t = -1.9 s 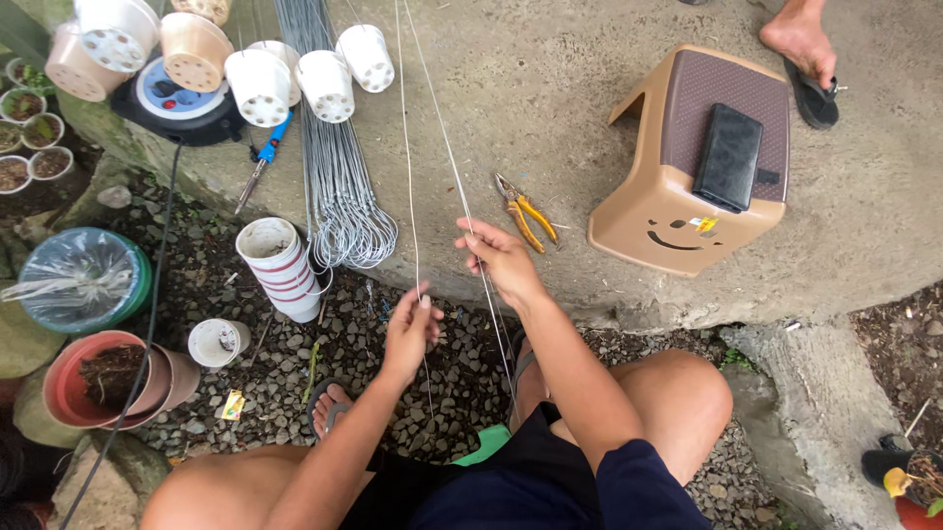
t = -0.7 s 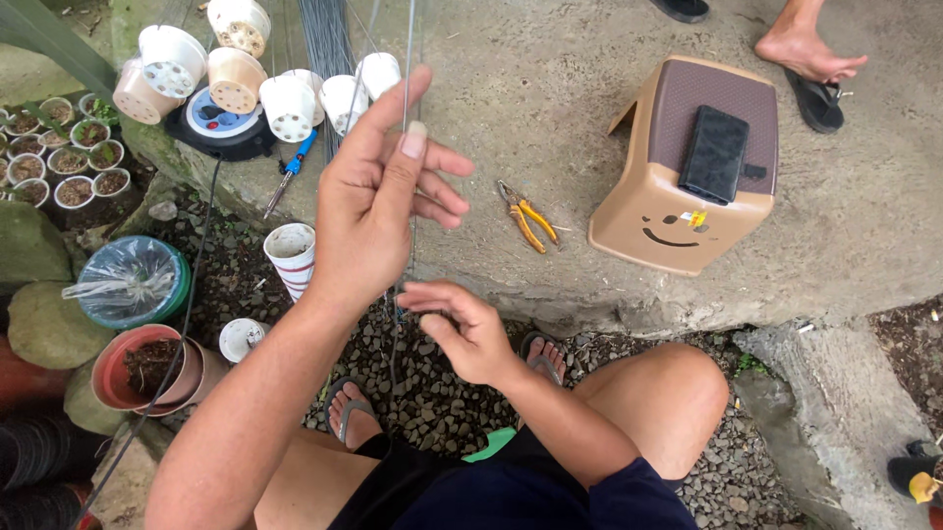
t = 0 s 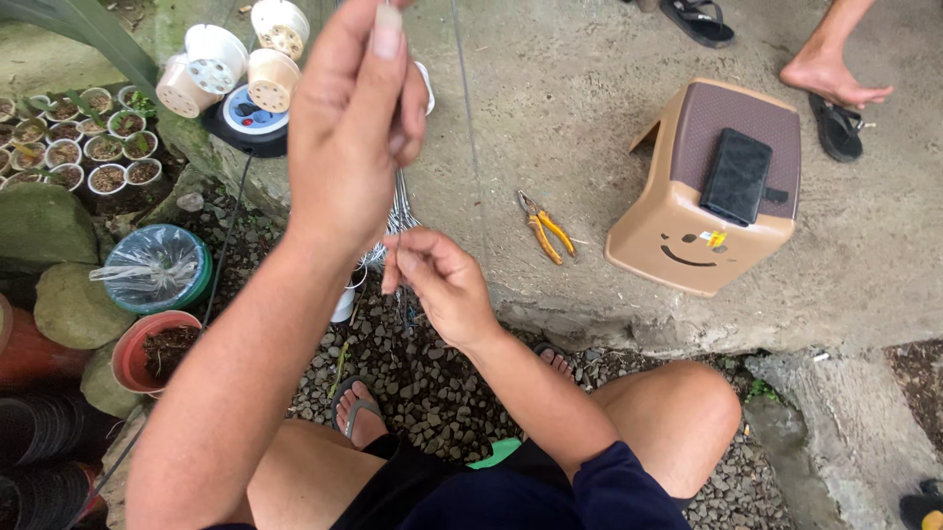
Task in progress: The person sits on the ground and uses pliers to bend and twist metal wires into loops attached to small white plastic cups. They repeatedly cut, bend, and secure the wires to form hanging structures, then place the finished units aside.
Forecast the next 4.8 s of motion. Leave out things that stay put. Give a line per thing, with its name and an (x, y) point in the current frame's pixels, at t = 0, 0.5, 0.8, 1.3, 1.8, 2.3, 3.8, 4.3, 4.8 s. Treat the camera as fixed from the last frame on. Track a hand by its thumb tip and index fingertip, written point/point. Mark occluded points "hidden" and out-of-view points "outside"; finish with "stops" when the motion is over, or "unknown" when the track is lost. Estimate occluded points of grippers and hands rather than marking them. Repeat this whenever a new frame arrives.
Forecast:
three-strand metal wire hanger: (401, 177) (407, 176) (405, 171) (407, 180) (404, 180) (383, 149) (376, 157) (418, 140) (490, 184)
left hand: (387, 33)/(416, 8) outside/(394, 24) (339, 12)/outside (347, 35)/(386, 2) (339, 31)/outside (421, 222)/(439, 209) (396, 206)/(414, 208) (404, 228)/(400, 201) (455, 322)/(441, 294)
right hand: (403, 256)/(387, 241) (440, 264)/(416, 266) (435, 274)/(413, 275) (434, 277)/(417, 272) (437, 292)/(416, 277) (456, 284)/(444, 279) (440, 298)/(421, 287) (470, 305)/(454, 289) (494, 268)/(483, 250)

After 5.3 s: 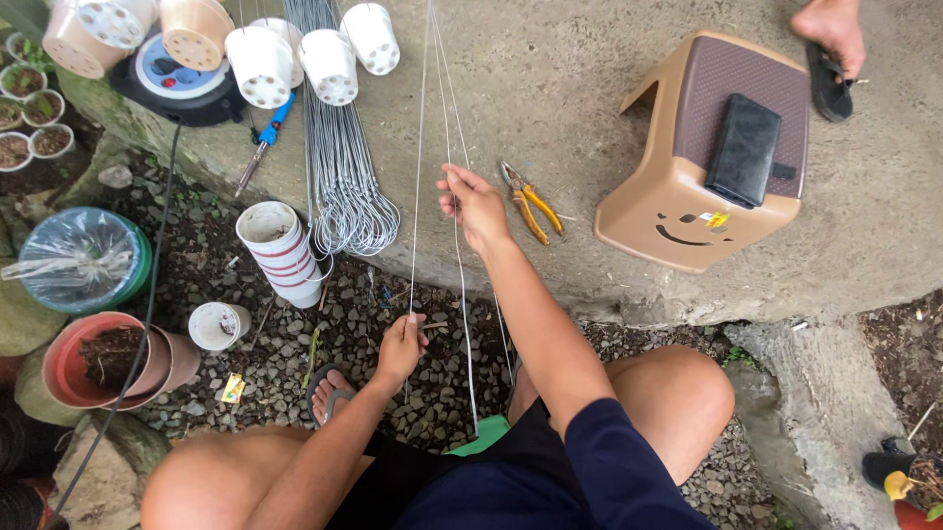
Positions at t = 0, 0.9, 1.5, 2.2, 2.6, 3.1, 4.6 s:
three-strand metal wire hanger: (451, 177) (445, 225) (453, 266) (456, 272) (456, 266) stops
left hand: (415, 313)/(428, 317) (451, 289)/(459, 282) (466, 345)/(474, 342) (470, 357)/(475, 356) (470, 359)/(473, 362) stops
right hand: (449, 170)/(441, 163) (481, 275)/(475, 270) (471, 378)/(455, 375) (474, 415)/(462, 413) (471, 422)/(464, 427) (474, 418)/(470, 431) (478, 408)/(471, 406)

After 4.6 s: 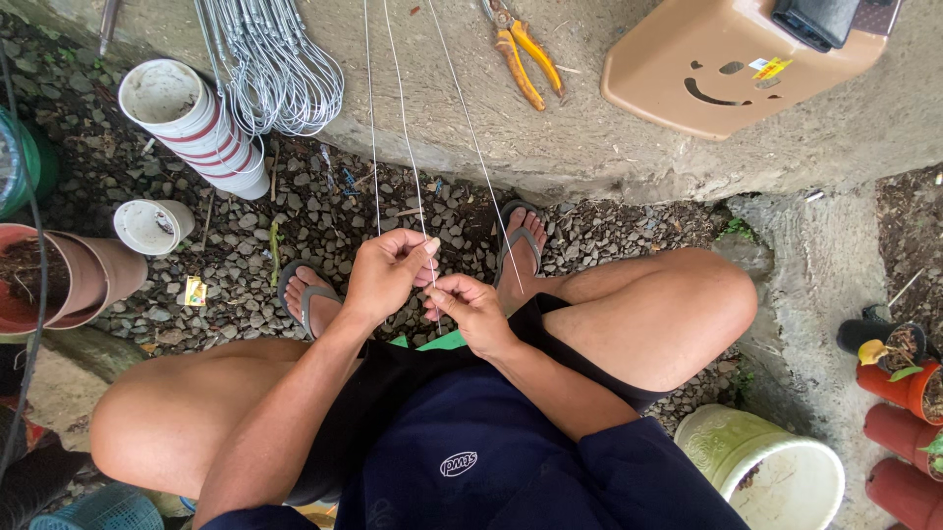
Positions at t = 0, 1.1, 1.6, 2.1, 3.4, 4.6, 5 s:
left hand: (431, 242)/(434, 248) (430, 238)/(430, 237) (432, 237)/(432, 237) (438, 260)/(428, 250) (427, 193)/(427, 198) (421, 219)/(431, 216) (422, 221)/(433, 218)
right hand: (436, 292)/(429, 290) (440, 281)/(433, 295) (441, 280)/(435, 295) (454, 242)/(441, 241) (436, 242)/(436, 233) (417, 155)/(413, 174) (415, 155)/(413, 174)

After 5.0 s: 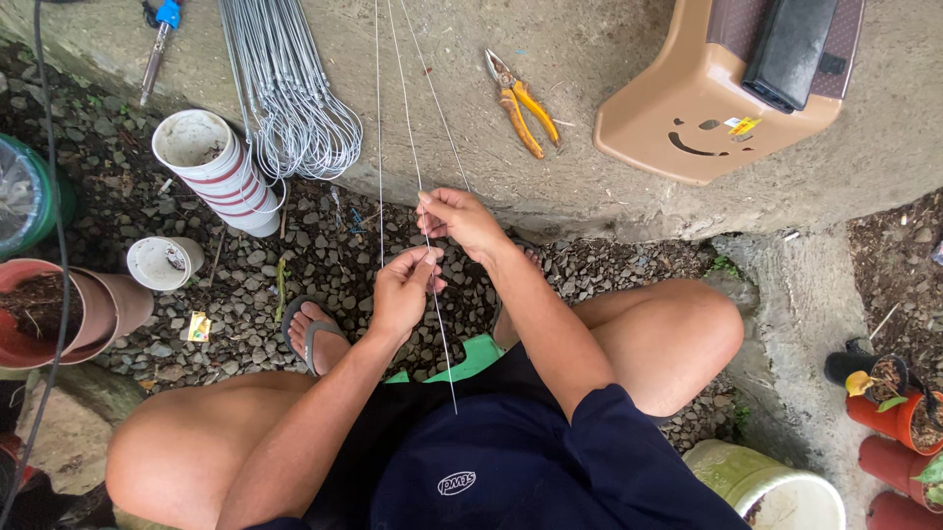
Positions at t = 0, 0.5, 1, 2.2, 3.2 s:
left hand: (431, 256)/(441, 253) (431, 255)/(442, 252) (434, 256)/(445, 254) (424, 146)/(423, 145) (424, 137)/(422, 138)
right hand: (423, 195)/(421, 212) (430, 188)/(424, 208) (424, 190)/(425, 207) (432, 187)/(424, 200) (436, 194)/(432, 182)

